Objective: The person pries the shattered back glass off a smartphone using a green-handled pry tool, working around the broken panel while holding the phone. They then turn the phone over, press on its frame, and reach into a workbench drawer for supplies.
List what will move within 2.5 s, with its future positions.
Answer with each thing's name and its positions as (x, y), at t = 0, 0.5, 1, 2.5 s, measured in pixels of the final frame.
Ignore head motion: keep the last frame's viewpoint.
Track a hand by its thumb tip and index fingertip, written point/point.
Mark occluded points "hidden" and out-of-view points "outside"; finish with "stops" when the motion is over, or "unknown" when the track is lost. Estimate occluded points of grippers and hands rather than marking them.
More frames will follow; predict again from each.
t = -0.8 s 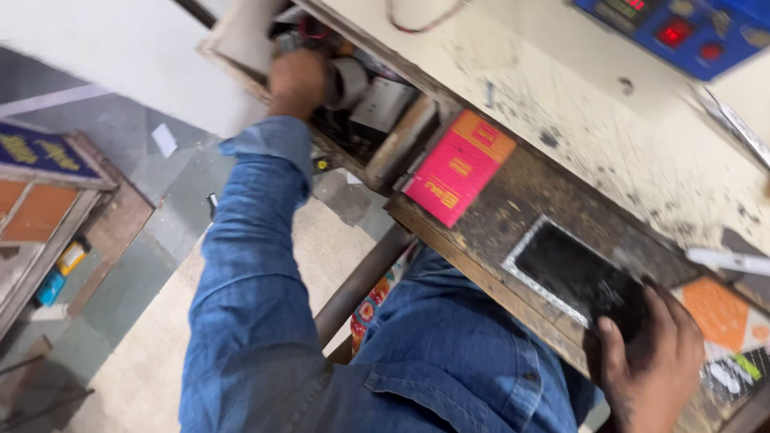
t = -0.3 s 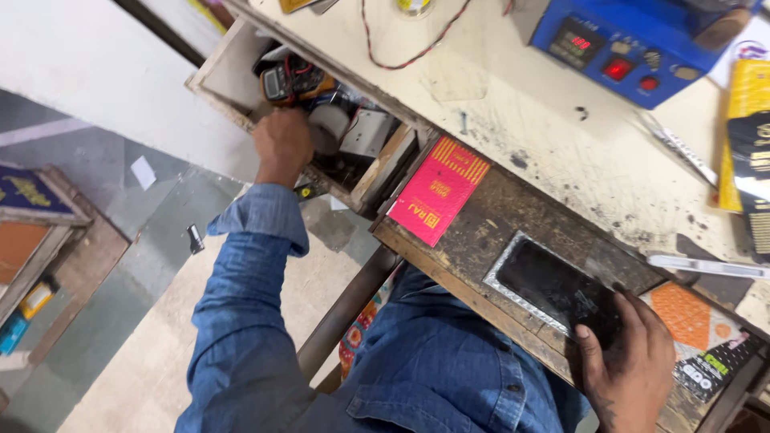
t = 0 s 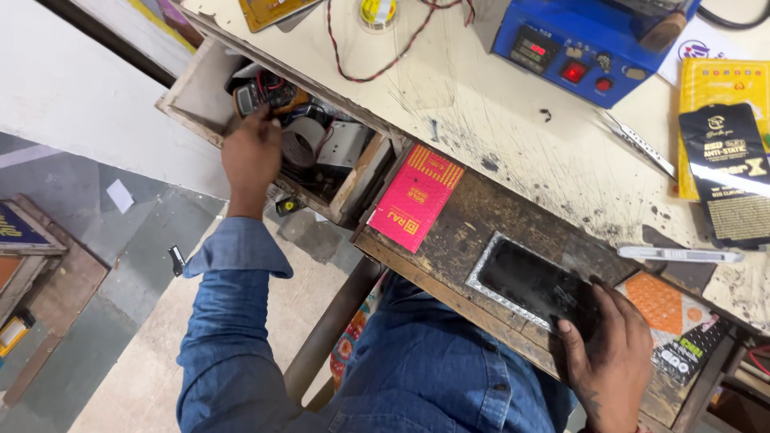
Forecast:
wooden workbench drawer: (283, 124) (283, 124) (275, 126) (265, 154)
left hand: (279, 117)/(271, 104) (339, 175)/(319, 187) (324, 192)/(320, 199) (288, 131)/(282, 96)

